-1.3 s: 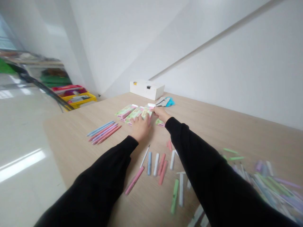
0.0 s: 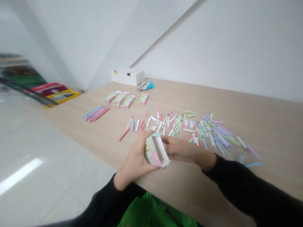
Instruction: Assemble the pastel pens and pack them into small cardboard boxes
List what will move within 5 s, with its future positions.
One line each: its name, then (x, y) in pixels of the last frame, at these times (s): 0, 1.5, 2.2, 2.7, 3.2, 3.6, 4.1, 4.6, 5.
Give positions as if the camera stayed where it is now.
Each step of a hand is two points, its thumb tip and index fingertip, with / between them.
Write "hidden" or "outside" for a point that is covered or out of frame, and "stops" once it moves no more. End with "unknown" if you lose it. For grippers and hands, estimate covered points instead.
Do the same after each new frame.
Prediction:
small pastel cardboard box: (155, 151) (150, 149) (126, 147) (116, 148) (85, 152) (69, 158) (75, 149) (90, 141) (95, 134)
coral pink pen: (101, 115) (101, 115) (101, 115) (101, 115) (105, 113) (108, 112) (118, 112) (123, 113) (128, 115)
pink pen: (98, 114) (98, 114) (98, 114) (98, 114) (101, 112) (104, 109) (113, 111) (119, 117) (119, 117)
light blue pen: (92, 112) (92, 112) (92, 112) (92, 112) (92, 112) (97, 109) (103, 113) (98, 116) (98, 116)
light blue pen: (94, 113) (94, 113) (94, 113) (94, 113) (96, 110) (97, 107) (103, 111) (103, 116) (103, 116)
coral pink pen: (96, 113) (96, 113) (96, 113) (96, 113) (97, 111) (98, 108) (104, 110) (103, 117) (103, 117)
lavender pen: (97, 113) (97, 113) (97, 113) (97, 113) (99, 111) (100, 109) (106, 110) (108, 116) (108, 116)
left hand: (160, 155)/(155, 134) (155, 159)/(150, 144) (133, 158)/(130, 144) (124, 158)/(120, 144) (92, 155)/(86, 146) (78, 154)/(73, 152) (85, 149)/(80, 147) (100, 143)/(90, 141) (106, 136)/(95, 134)
right hand: (158, 150)/(148, 146) (159, 154)/(154, 141) (127, 133)/(123, 136) (113, 131)/(112, 138) unknown

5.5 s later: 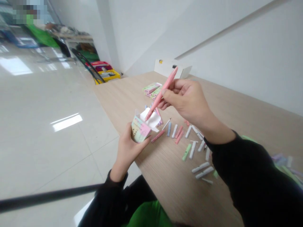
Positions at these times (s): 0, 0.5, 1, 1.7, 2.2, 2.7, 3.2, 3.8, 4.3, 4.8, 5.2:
small pastel cardboard box: (141, 129) (130, 128) (133, 130) (139, 133) (138, 133) (124, 134) (126, 135) (132, 138) (118, 134) (127, 134) (134, 134)
coral pink pen: (162, 93) hidden hidden hidden hidden (119, 124) (122, 126) hidden hidden hidden (128, 124)
pink pen: (159, 116) (159, 116) (159, 116) (176, 80) (139, 120) (123, 127) (125, 129) hidden hidden hidden (132, 126)
light blue pen: (146, 111) (146, 111) (146, 111) (146, 111) (146, 111) (146, 111) (142, 102) (139, 120) (111, 127) (125, 127) (134, 127)
left hand: (150, 136)/(141, 127) (141, 134)/(130, 126) (142, 136)/(132, 126) (145, 138)/(135, 127) (147, 139)/(136, 126) (135, 138)/(124, 130) (137, 140)/(125, 128) (143, 142)/(131, 129) (131, 138)/(121, 136) unknown
right hand: (156, 90)/(159, 95) (158, 101)/(156, 100) (157, 109)/(160, 111) (171, 80)/(172, 86) (141, 128)/(141, 122) (152, 110)/(152, 114) (142, 104)/(147, 107) (136, 130)/(138, 131) (157, 105)/(155, 107) (152, 112)/(153, 113) (154, 107)/(156, 105)

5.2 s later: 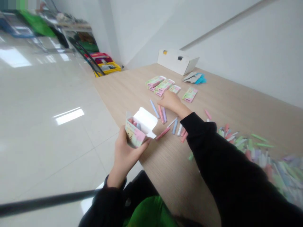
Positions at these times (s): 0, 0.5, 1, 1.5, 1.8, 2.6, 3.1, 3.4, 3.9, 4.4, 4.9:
small pastel cardboard box: (137, 132) (128, 133) (138, 134) (140, 137) (114, 144) (129, 137) (145, 140) (164, 149) (185, 163) (199, 174) (215, 187)
coral pink pen: (131, 120) (121, 122) (131, 122) (132, 124) (130, 125) (122, 129) (139, 128) (160, 136) (181, 145) (194, 159) (209, 167)
pink pen: (135, 124) (125, 125) (135, 125) (136, 127) (133, 129) (125, 134) (143, 132) (164, 141) (185, 152) (198, 166) (214, 175)
light blue pen: (138, 126) (131, 128) (138, 128) (141, 133) (138, 134) (130, 135) (146, 140) hidden hidden hidden hidden
light blue pen: (155, 109) (155, 110) (190, 67) (150, 138) (96, 136) (133, 140) (150, 141) hidden hidden hidden hidden
coral pink pen: (161, 114) (161, 114) (161, 114) (161, 114) (161, 114) (159, 115) (210, 106) (193, 158) (259, 202) (260, 222) (234, 198)
left hand: (147, 138)/(133, 122) (142, 139)/(126, 123) (149, 140)/(136, 125) (153, 143)/(138, 127) (132, 142)/(124, 134) (142, 142)/(127, 128) (156, 146)/(143, 129) (176, 159)/(164, 137) (198, 172)/(187, 147) (215, 191)/(197, 160) (232, 208)/(210, 167)
right hand: (158, 103)/(160, 100) (153, 107)/(154, 104) (169, 77)/(176, 91) (147, 132)/(147, 127) (156, 100)/(157, 107) (156, 106)/(158, 105) (208, 87)/(200, 108) (186, 163)/(188, 168) (234, 190)/(243, 197) (252, 216)/(253, 220) outside/(281, 206)

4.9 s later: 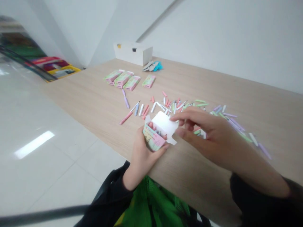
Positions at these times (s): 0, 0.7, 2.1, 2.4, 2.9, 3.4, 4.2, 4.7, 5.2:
small pastel cardboard box: (156, 136) (181, 148) (184, 156) (185, 156) (182, 154) (182, 155) (178, 89) (161, 83) (149, 79)
left hand: (167, 144)/(151, 124) (177, 154)/(177, 143) (195, 167)/(183, 137) (195, 167)/(183, 137) (189, 162)/(184, 149) (188, 162)/(184, 153) (125, 127)/(127, 129) unknown
right hand: (175, 133)/(170, 123) (188, 160)/(196, 148) (197, 152)/(185, 144) (196, 152)/(185, 147) (188, 162)/(186, 149) (188, 166)/(190, 162) (182, 80)/(178, 80) unknown

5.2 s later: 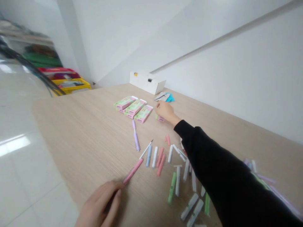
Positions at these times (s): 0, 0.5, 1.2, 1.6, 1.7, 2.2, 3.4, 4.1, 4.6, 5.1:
small pastel cardboard box: (144, 113) (144, 113) (144, 113) (144, 113) (144, 113) (144, 113) (144, 113) (144, 113) (147, 109) (150, 106)
lavender pen: (136, 136) (136, 137) (136, 125) (215, 168) (264, 207) outside outside outside outside outside
left hand: (123, 191)/(124, 190) (127, 146)/(123, 156) (137, 133)/(137, 136) (188, 168)/(181, 180) (216, 197)/(203, 208) outside outside unknown
right hand: (156, 108)/(157, 108) (131, 125)/(133, 122) (135, 120)/(138, 125) (210, 163)/(201, 157) (273, 215)/(240, 190) outside outside outside unknown

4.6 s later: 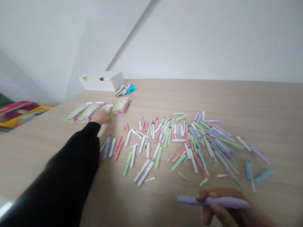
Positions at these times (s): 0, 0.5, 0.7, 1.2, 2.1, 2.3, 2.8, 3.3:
small pastel cardboard box: (100, 108) (100, 104) (99, 113) (150, 185) (143, 224) (136, 225) outside outside
lavender pen: (215, 197) (222, 196) (225, 196) hidden hidden hidden hidden hidden

